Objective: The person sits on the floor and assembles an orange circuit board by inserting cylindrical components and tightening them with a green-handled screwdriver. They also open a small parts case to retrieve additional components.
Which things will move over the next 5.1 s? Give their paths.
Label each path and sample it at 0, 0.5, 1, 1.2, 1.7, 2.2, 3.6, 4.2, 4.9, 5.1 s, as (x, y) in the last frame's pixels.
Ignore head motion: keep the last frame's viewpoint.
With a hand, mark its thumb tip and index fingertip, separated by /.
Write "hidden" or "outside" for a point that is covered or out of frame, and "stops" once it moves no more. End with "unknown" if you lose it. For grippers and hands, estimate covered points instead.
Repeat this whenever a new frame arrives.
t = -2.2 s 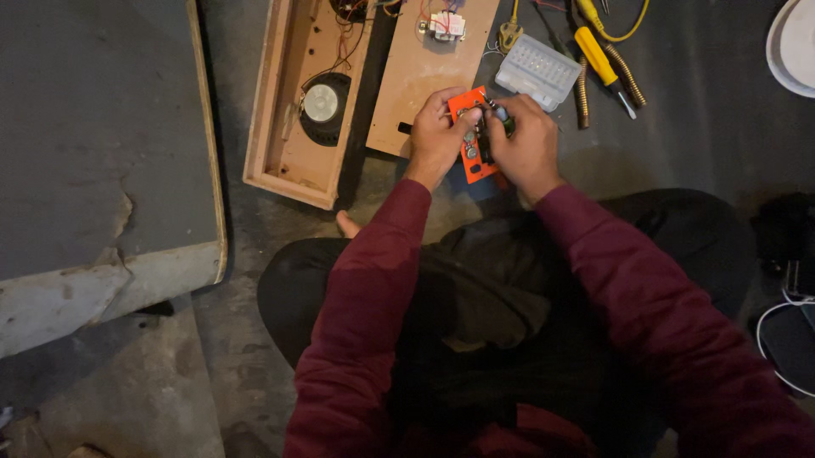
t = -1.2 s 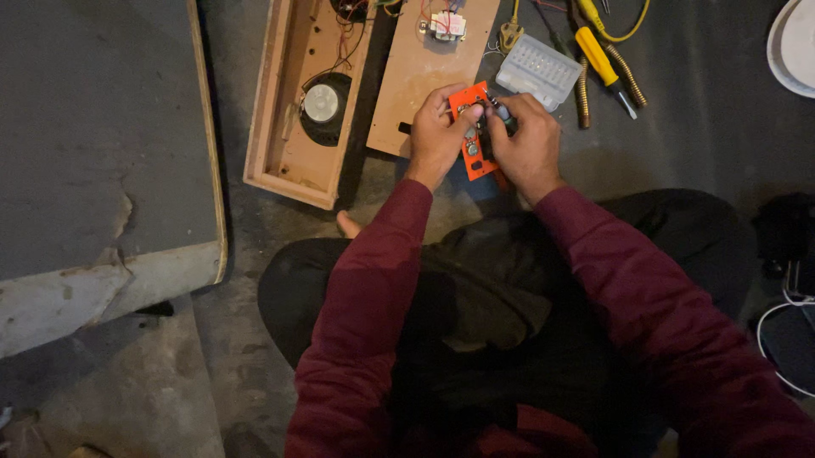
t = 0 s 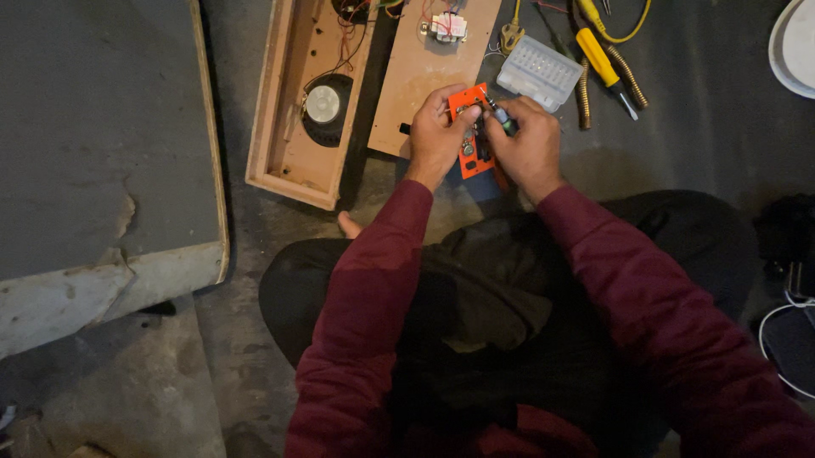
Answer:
orange circuit board: (474, 131) (470, 128) (468, 128) (467, 126) (465, 130) (459, 129) stops
left hand: (476, 109)/(465, 85) (475, 108)/(465, 85) (477, 114)/(470, 84) (478, 117)/(471, 82) (475, 113)/(467, 84) (458, 111)/(451, 88) (457, 110)/(448, 86) (456, 106)/(445, 86) stops
right hand: (490, 115)/(495, 108) (488, 116)/(492, 110) (487, 115)/(486, 121) (488, 113)/(486, 123) (484, 114)/(482, 121) (501, 113)/(496, 100) (500, 119)/(501, 105) stops

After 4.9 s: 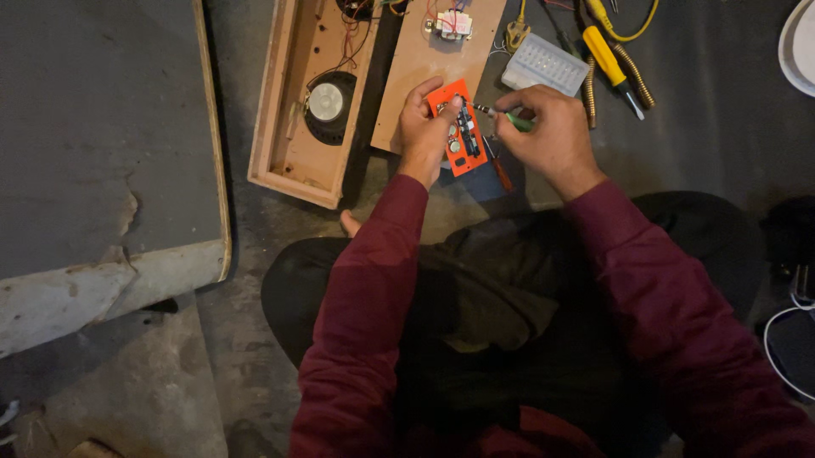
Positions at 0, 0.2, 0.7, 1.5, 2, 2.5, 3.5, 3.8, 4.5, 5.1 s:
orange circuit board: (458, 127) (458, 127) (455, 123) (456, 118) (454, 119) (450, 118) (444, 115) (441, 110) (446, 101) (449, 94)
green-handled screwdriver: (512, 120) (512, 120) (510, 118) (515, 88) (514, 82) (509, 85) (503, 92) (505, 93) (501, 120) (500, 125)
right hand: (501, 116)/(503, 101) (502, 117)/(502, 103) (506, 124)/(500, 102) (526, 85)/(537, 69) (538, 74)/(538, 54) (536, 73)/(539, 70) (516, 101)/(523, 83) (514, 92)/(523, 88) (488, 127)/(509, 111) (487, 124)/(499, 127)

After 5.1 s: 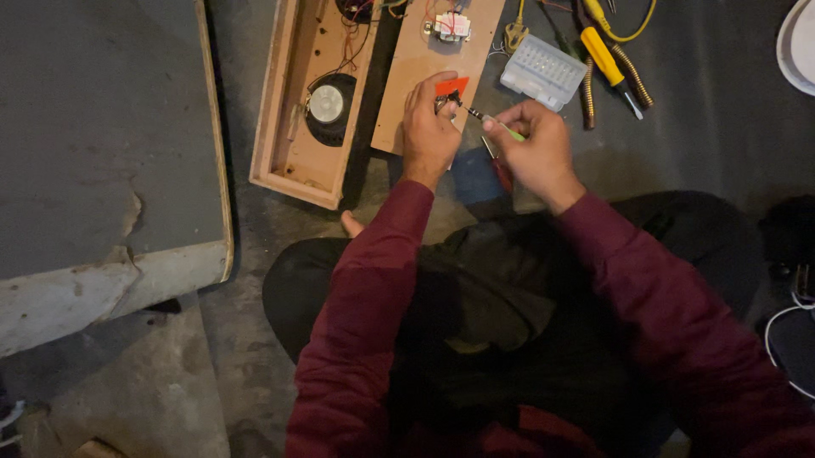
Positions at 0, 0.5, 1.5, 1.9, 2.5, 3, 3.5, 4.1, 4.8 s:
orange circuit board: (450, 97) (449, 89) (453, 87) (460, 90) (463, 92) (462, 91) (467, 90) (473, 92) (473, 95)
green-handled screwdriver: (500, 127) (498, 127) (501, 130) (504, 130) (509, 139) (504, 131) (505, 138) (507, 132) (509, 147)
left hand: (451, 107)/(450, 74) (452, 100)/(450, 66) (450, 104)/(454, 69) (455, 107)/(461, 72) (461, 109)/(467, 76) (462, 106)/(463, 73) (462, 107)/(467, 74) (468, 110)/(476, 74) (462, 118)/(478, 77)
right hand: (487, 127)/(499, 129) (483, 128)/(500, 116) (480, 129)/(495, 112) (487, 132)/(496, 117) (498, 116)/(490, 133) (489, 128)/(497, 118) (496, 126)/(495, 132) (492, 123)/(498, 113) (495, 125)/(491, 136)

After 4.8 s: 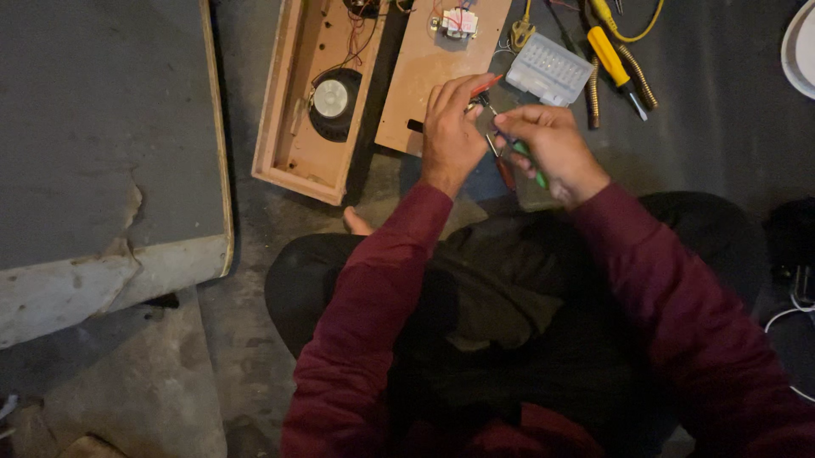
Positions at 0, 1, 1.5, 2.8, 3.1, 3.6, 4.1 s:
orange circuit board: (481, 92) (484, 123) (493, 113) (500, 112) (501, 112) (502, 110) (490, 99)
green-handled screwdriver: (516, 145) (530, 122) (548, 114) (546, 115) (547, 117) (549, 115) (551, 109)
left hand: (470, 115)/(487, 74) (475, 93)/(476, 67) (479, 104)/(487, 90) (489, 112)/(494, 85) (479, 118)/(490, 90) (480, 121)/(490, 88) (472, 109)/(470, 80)
right hand: (503, 123)/(498, 134) (503, 108)/(501, 105) (530, 92)/(527, 82) (528, 89)/(524, 95) (533, 88)/(526, 94) (530, 88)/(526, 92) (541, 87)/(543, 70)

